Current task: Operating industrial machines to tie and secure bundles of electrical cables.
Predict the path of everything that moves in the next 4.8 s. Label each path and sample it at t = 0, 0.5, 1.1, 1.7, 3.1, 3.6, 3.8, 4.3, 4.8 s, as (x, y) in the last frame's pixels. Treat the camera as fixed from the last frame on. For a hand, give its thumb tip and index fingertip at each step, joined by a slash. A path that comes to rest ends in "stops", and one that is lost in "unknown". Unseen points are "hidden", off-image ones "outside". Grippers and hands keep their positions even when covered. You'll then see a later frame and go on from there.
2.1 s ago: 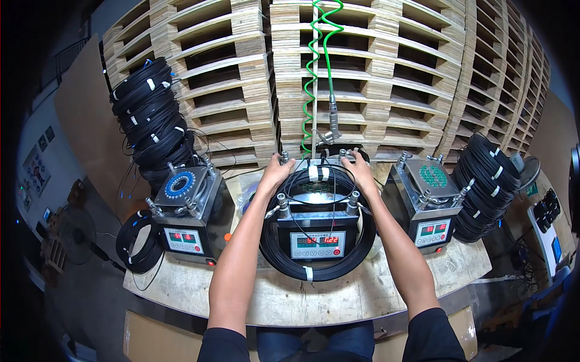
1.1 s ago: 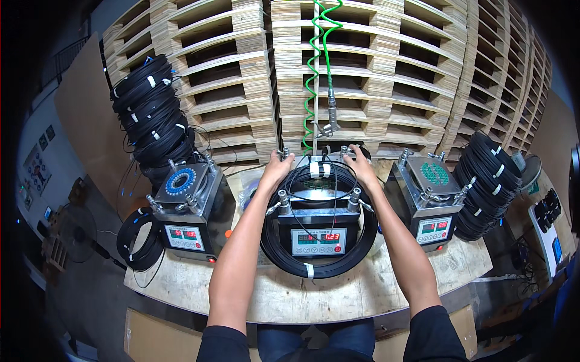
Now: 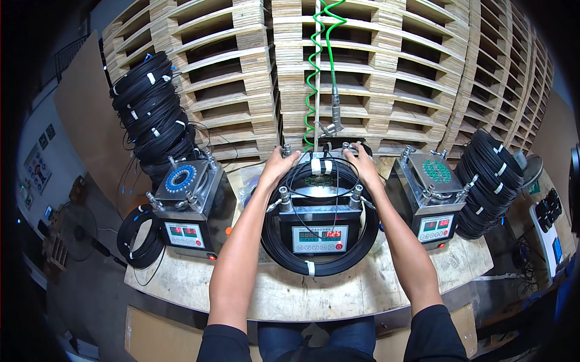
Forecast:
left hand: (299, 153)/(278, 148) (295, 151)/(273, 147) (294, 150)/(278, 149) (296, 149)/(282, 149) (292, 152)/(278, 151) (293, 154)/(280, 151) (291, 153)/(279, 151) (296, 154)/(283, 150) (285, 152)/(274, 149)

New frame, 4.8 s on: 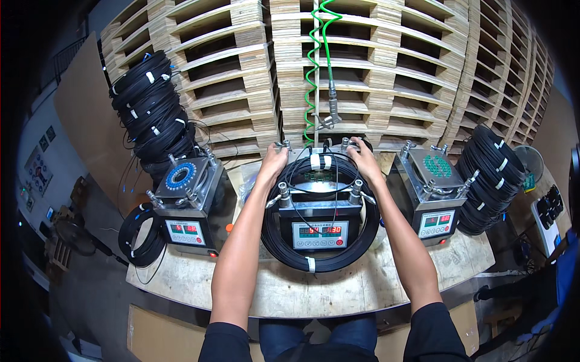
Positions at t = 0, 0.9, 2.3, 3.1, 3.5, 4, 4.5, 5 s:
left hand: (284, 148)/(273, 145) (288, 148)/(277, 144) (285, 147)/(275, 143) (284, 151)/(277, 145) (288, 151)/(281, 147) (289, 150)/(281, 147) (282, 143)/(270, 142) (292, 135)/(293, 138)
right hand: (347, 147)/(350, 137) (348, 144)/(353, 139) (349, 132)/(352, 150) (347, 135)/(348, 142) (344, 137)/(348, 133) (336, 140)/(330, 139) (342, 144)/(330, 123) (351, 144)/(349, 129)

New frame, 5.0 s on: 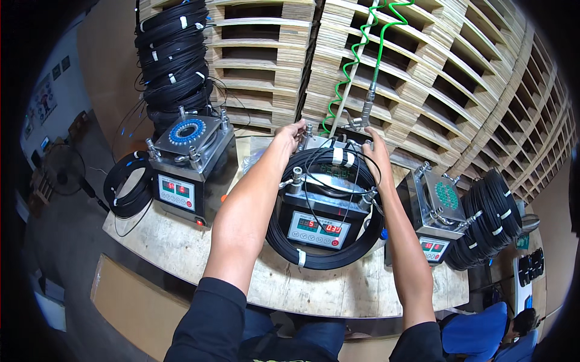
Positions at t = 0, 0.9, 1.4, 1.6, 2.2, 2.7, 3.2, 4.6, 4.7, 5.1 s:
left hand: (300, 118)/(301, 122) (289, 105)/(304, 120) (267, 175)/(260, 171) (268, 185)/(257, 185) (293, 198)/(283, 202) (309, 190)/(280, 145) (306, 182)/(287, 147) (303, 182)/(284, 151) (298, 177)/(285, 151) (291, 174)/(285, 152)
right hand: (364, 145)/(365, 128) (354, 141)/(356, 128) (356, 139)/(358, 129) (358, 139)/(357, 131) (357, 140)/(355, 136) (358, 143)/(362, 130) (374, 194)/(379, 203) (376, 175)/(372, 173) (369, 145)/(367, 141) (339, 151)/(335, 146)

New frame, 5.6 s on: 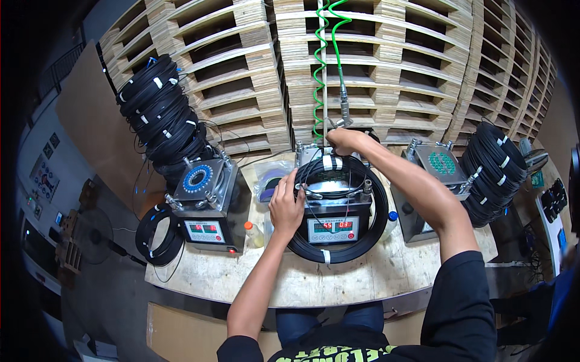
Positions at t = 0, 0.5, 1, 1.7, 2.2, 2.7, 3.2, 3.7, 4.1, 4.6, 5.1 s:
black cable coil with white tape: (333, 209) (333, 209) (333, 209) (333, 209) (331, 210) (331, 209) (331, 209) (331, 211) (335, 223) (343, 220) (333, 297)
left hand: (302, 187)/(295, 170) (320, 154)/(318, 148) (317, 155)/(316, 152) (309, 186)/(303, 184) (296, 189)/(294, 184) (286, 192)/(286, 185) (281, 205)/(276, 189) (281, 202)/(278, 186) (286, 217)/(274, 196) (290, 213)/(280, 192) (289, 284)/(283, 268)
right hand: (340, 148)/(337, 146) (340, 145)/(345, 142) (340, 146)/(346, 142) (364, 153)/(369, 153) (375, 196)/(370, 190) (384, 197)/(384, 185) (380, 203)/(384, 186) (381, 199)/(383, 183) (389, 202)/(391, 184) (397, 203)/(401, 184) (377, 279)/(379, 264)

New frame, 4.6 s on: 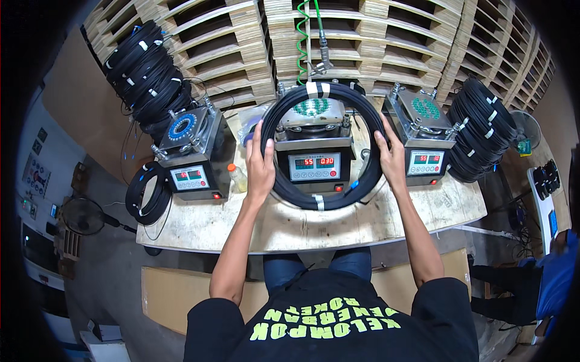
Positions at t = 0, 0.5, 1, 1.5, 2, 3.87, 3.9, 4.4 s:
black cable coil with white tape: (323, 147) (317, 234) stops
square metal fixture plate with green sockets: (311, 108) (311, 108) (311, 108) (311, 108) (311, 100) (267, 76) (268, 76) (272, 75)
metal spray gun on green hose: (324, 60) (324, 60) (324, 60) (324, 60) (324, 60) (318, 63) (321, 62) (336, 86)
left hand: (270, 141)/(260, 122) (273, 222)/(267, 206) (280, 227)/(271, 214) (259, 130)/(259, 128) (287, 99)/(286, 100) (262, 99)/(261, 97) (262, 99)/(261, 97) (269, 102)/(261, 91)
right hand: (380, 135)/(383, 117) (363, 218)/(364, 203) (355, 223)/(360, 207) (362, 138)/(358, 144) (332, 92)/(338, 101) (318, 57)/(325, 53) (317, 56)/(324, 54) (328, 87)/(325, 78)

